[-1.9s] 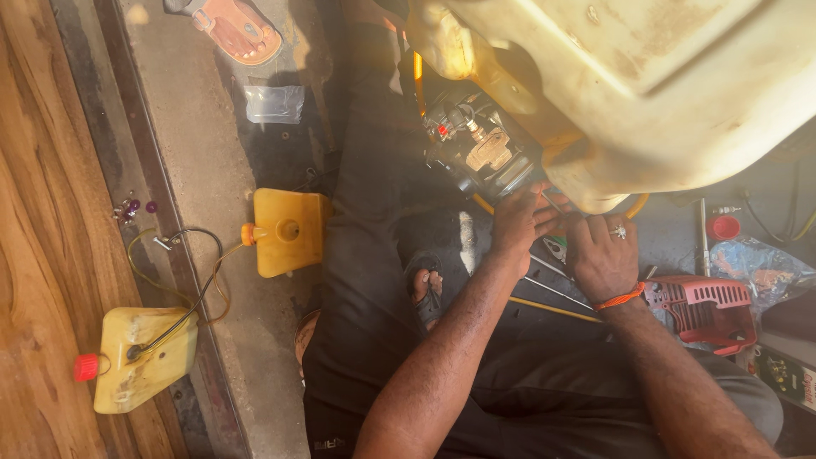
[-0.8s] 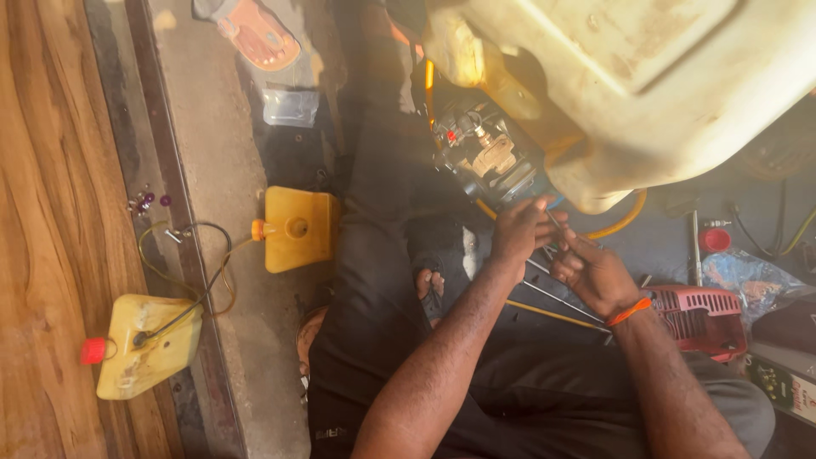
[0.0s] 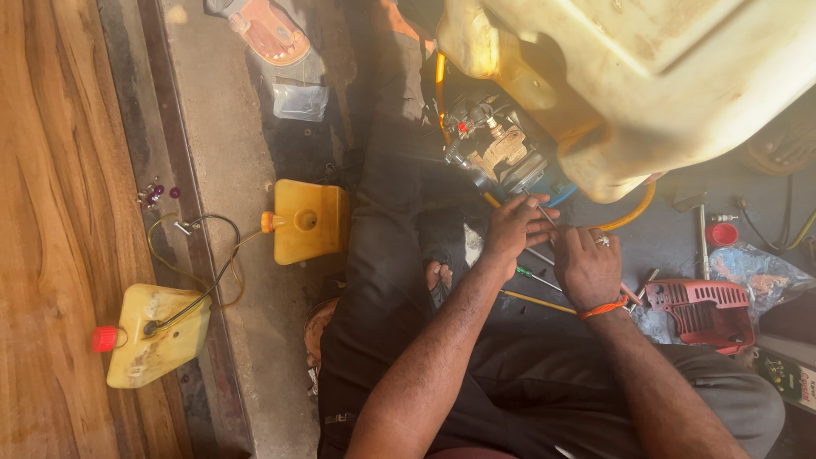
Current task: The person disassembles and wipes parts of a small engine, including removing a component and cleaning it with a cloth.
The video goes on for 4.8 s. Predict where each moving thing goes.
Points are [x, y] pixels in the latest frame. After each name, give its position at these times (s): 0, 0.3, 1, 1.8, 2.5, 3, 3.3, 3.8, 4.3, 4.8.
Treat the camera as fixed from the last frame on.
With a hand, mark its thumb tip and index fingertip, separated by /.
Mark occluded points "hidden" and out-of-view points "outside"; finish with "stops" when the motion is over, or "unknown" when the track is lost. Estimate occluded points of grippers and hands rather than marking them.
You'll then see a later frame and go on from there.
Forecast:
engine sprayer with white tank: [609, 79] [609, 79] [609, 79] [643, 67] [671, 84] [635, 100] stops
teal T-handle screwdriver: [549, 219] [547, 215] [550, 226] [608, 327] stops
left hand: [533, 199]/[546, 199] [530, 198]/[544, 201] [520, 206]/[533, 207] outside [504, 124]/[458, 76] [476, 247]/[472, 236] [484, 243]/[482, 237] [486, 234]/[487, 231] [539, 173]/[536, 166] [537, 168]/[507, 154]
right hand: [555, 233]/[563, 231] [551, 227]/[558, 232] [552, 237]/[564, 239] [612, 255]/[746, 229] [678, 197]/[703, 193] [535, 170]/[544, 171] [541, 166]/[552, 168] [565, 177]/[562, 179] [563, 181]/[550, 173] [505, 202]/[515, 179]

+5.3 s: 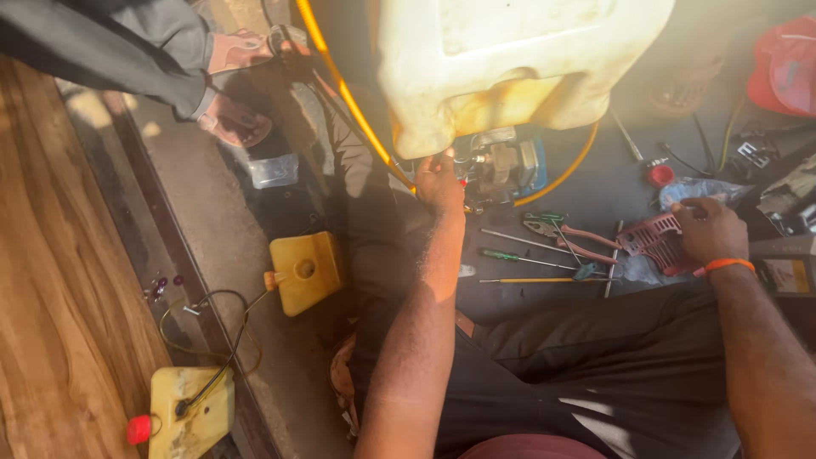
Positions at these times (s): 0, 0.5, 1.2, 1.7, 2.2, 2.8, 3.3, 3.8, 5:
red vented engine cover: [657, 242] [657, 242] [657, 242] [657, 242] [651, 241] [638, 235] [504, 280] [502, 295] hidden
clear plastic bag: [699, 193] [699, 193] [699, 193] [699, 193] [699, 193] [699, 193] [674, 209] [628, 213] [536, 282]
left hand: [449, 150]/[440, 146] [438, 158]/[421, 150] [458, 162]/[442, 152] [457, 165]/[444, 159] [416, 219]/[424, 219] [483, 261]/[482, 259] [485, 256]/[499, 252] [501, 254]/[478, 239] [503, 229]/[558, 224]
right hand: [672, 210]/[683, 205] [653, 220]/[661, 215] [475, 184]/[466, 163] [456, 173]/[452, 161] [664, 207]/[701, 204] [636, 235]/[689, 213] [657, 207]/[677, 205] [651, 227]/[674, 207] [568, 268]/[562, 244]

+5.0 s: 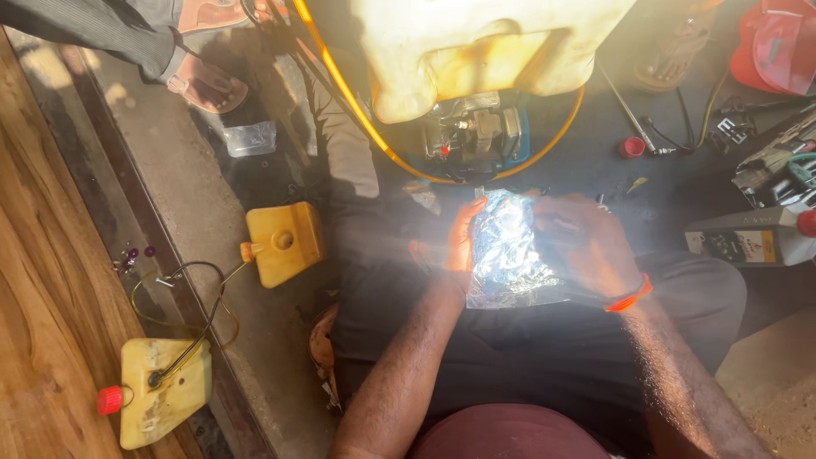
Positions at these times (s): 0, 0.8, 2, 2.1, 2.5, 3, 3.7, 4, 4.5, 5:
clear plastic bag: [513, 250] [479, 336] [523, 279] [528, 279] [508, 287] [488, 269] [506, 297] [492, 314] [498, 241] [509, 249]
blue cloth rag: hidden [475, 330] [548, 257] [557, 258] [567, 263] [593, 291] [547, 310] [529, 332] [563, 276] [542, 298]
left hand: [480, 197]/[535, 192] [470, 227]/[496, 235] [494, 260]/[491, 264] [492, 260]/[486, 260] [474, 253]/[465, 252] [473, 241]/[477, 253] [524, 260]/[514, 275] [525, 262]/[518, 279] [489, 266]/[486, 275] [510, 270]/[510, 279]
right hand: [542, 234]/[538, 210] [484, 332]/[480, 308] [554, 264]/[539, 257] [564, 253]/[547, 248] [569, 250]/[556, 247] [608, 257]/[591, 273] [535, 294]/[525, 282] [508, 316]/[505, 321] [583, 253]/[559, 250] [531, 278]/[521, 271]

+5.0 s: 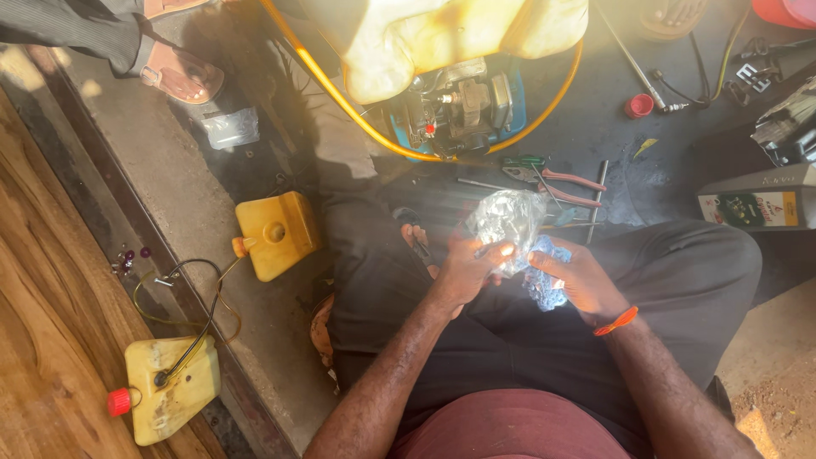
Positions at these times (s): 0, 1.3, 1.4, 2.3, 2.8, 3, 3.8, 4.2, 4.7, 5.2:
red vented engine cover: [478, 214] [478, 214] [478, 214] [524, 290] [572, 306] [579, 319] [509, 268] [487, 259] [505, 233] [477, 234]
clear plastic bag: [505, 229] [250, 61] stops
blue cloth rag: [548, 274] [607, 287] [641, 273] [546, 283] [559, 283] [572, 300] [575, 277] [540, 271] [536, 299] [546, 301]
left hand: [510, 249]/[512, 258] [404, 204]/[397, 195] [466, 214]/[440, 198] [512, 241]/[526, 243] [553, 274]/[558, 276] [553, 276]/[554, 271] [503, 263]/[496, 219] [471, 224]/[479, 201] [478, 202]/[482, 173] [453, 196]/[455, 168]
right hand: [533, 256]/[522, 249] [610, 301]/[614, 266] [630, 282]/[640, 255] [551, 293]/[546, 260] [562, 319]/[563, 277] [589, 328]/[591, 302] [573, 289]/[573, 259] [545, 303]/[548, 252] [554, 321]/[526, 282] [542, 316]/[525, 280]

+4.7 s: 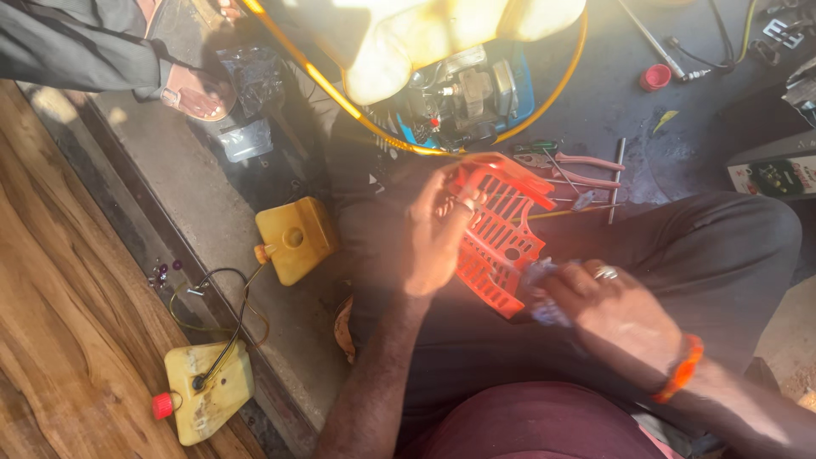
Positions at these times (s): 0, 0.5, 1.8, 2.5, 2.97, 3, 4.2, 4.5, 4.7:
red vented engine cover: [495, 235] [467, 236] [541, 229] [530, 239] [519, 230] [521, 224] [487, 229] [502, 207] [493, 197]
blue cloth rag: [544, 293] [554, 295] [581, 232] [660, 205] [563, 275] [536, 274] [564, 320] [517, 281] [535, 255]
left hand: [475, 200]/[478, 170] [449, 196]/[450, 168] [508, 209]/[491, 168] [492, 229]/[470, 188] [495, 207]/[489, 169] [502, 209]/[494, 172] [462, 190]/[460, 158] [489, 190]/[475, 167] [486, 207]/[463, 186]
right hand: [565, 314]/[532, 277] [551, 310]/[531, 275] [586, 236]/[581, 207] [634, 191]/[631, 189] [570, 298]/[565, 254] [551, 300]/[543, 258] [579, 308]/[539, 273] [544, 295]/[511, 238] [545, 259]/[539, 225]

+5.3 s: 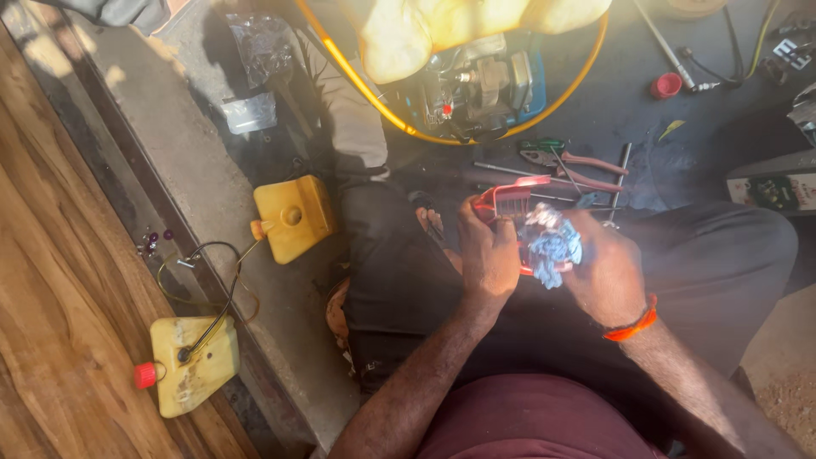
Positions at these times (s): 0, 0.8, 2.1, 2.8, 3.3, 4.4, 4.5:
red vented engine cover: [513, 214] [523, 238] [521, 255] [521, 191] [530, 197] [461, 215] [466, 204]
blue cloth rag: [552, 245] [673, 216] [563, 286] [532, 309] [565, 271] [521, 244] [525, 232]
left hand: [504, 217]/[480, 192] [499, 209]/[497, 193] [502, 228]/[530, 235] [477, 175]/[495, 177] [472, 172]/[454, 178] [441, 193]/[441, 182] [451, 189]/[450, 178]
right hand: [562, 247]/[562, 212] [682, 191]/[666, 184] [565, 300]/[546, 267] [544, 319]/[524, 278] [577, 281]/[561, 244] [533, 253]/[537, 214] [545, 252]/[545, 223]

